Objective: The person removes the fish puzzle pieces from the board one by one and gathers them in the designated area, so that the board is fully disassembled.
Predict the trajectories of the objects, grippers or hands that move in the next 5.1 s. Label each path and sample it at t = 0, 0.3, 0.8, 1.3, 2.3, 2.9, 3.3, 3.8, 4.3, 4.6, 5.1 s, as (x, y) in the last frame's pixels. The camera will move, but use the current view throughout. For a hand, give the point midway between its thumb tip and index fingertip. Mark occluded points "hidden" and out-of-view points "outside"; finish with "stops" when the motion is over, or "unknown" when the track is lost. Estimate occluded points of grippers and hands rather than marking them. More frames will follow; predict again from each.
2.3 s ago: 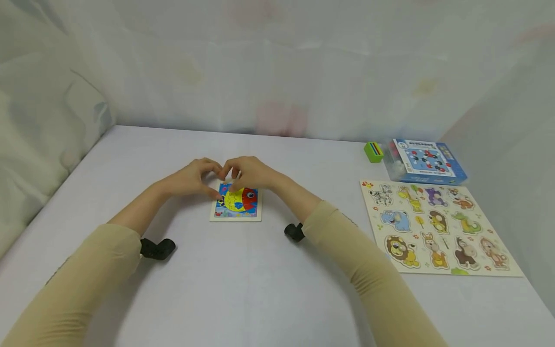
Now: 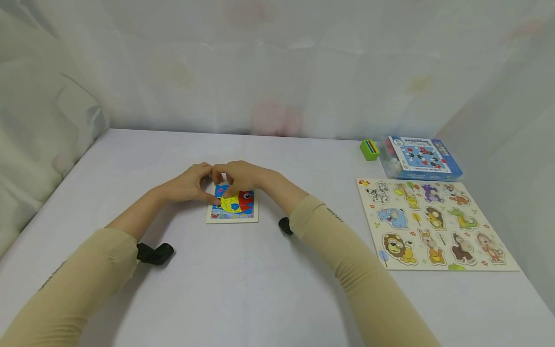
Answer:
blue corner puzzle piece with pink mark: (221, 190) (221, 190) (222, 189) (223, 187) (253, 174) (273, 170) (277, 168) (276, 169) (276, 169) (276, 170) hidden
right hand: (211, 190) (211, 190) (216, 185) (215, 183) (244, 169) (264, 164) (269, 163) (269, 164) (269, 164) (268, 163) (251, 168)

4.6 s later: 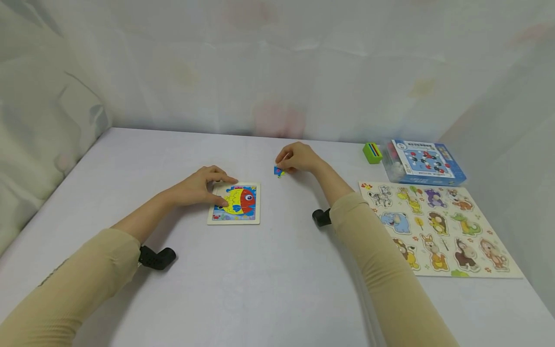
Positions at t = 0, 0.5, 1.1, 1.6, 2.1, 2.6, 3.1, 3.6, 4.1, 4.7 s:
right hand: (271, 164) (253, 170) (228, 185) (224, 191) (224, 193) (224, 193) (223, 193) (224, 192) (225, 186) (225, 183)

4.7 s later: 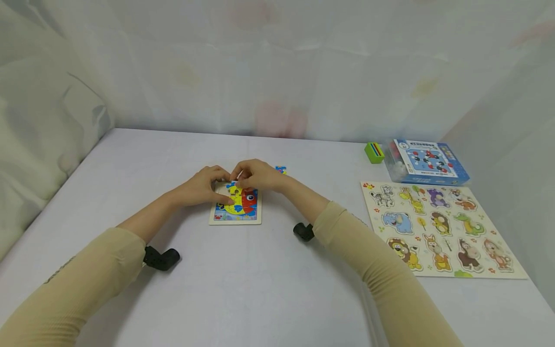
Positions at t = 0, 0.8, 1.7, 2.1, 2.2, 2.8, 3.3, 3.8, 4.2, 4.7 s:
yellow and blue fish-back puzzle piece: (234, 187) (263, 164) (295, 166) stops
right hand: (227, 183) (254, 159) (288, 160) (288, 164) (288, 164) (288, 165) (288, 166) (288, 165) (289, 162) (274, 163)

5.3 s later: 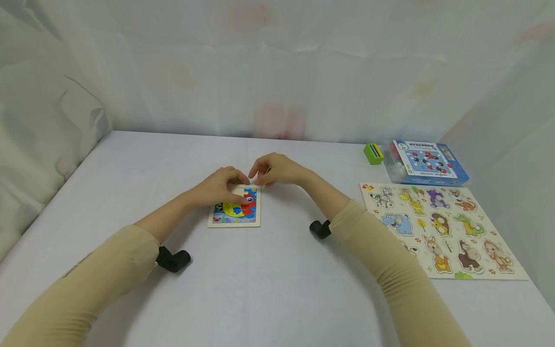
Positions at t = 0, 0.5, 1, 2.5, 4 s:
red and blue fish-eye puzzle piece: (251, 194) (250, 195) (250, 196) (249, 192) (279, 168)
right hand: (247, 181) (241, 192) (241, 196) (241, 192) (271, 164)

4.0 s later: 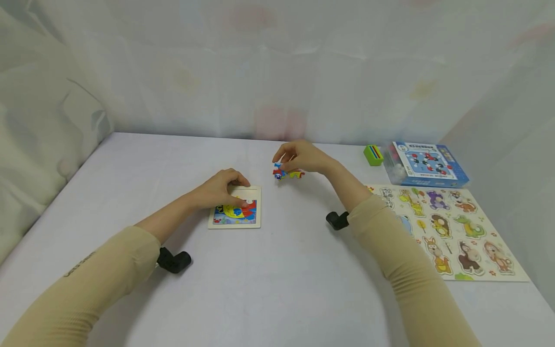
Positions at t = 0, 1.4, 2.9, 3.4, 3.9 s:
red and blue fish-eye puzzle piece: (279, 170) (312, 175) stops
left hand: (242, 196) (242, 196) (242, 196) (229, 194) (221, 198)
right hand: (271, 166) (305, 169) (300, 161) (272, 168) (241, 187)

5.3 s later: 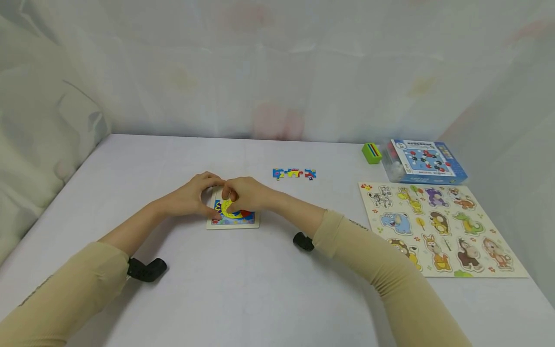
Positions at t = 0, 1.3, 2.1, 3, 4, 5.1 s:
blue and yellow fish-tail puzzle piece: (222, 205) (221, 205) (225, 194) (269, 171) (278, 185) (278, 186)
right hand: (218, 206) (217, 201) (219, 191) (265, 169) (274, 182) (275, 184)

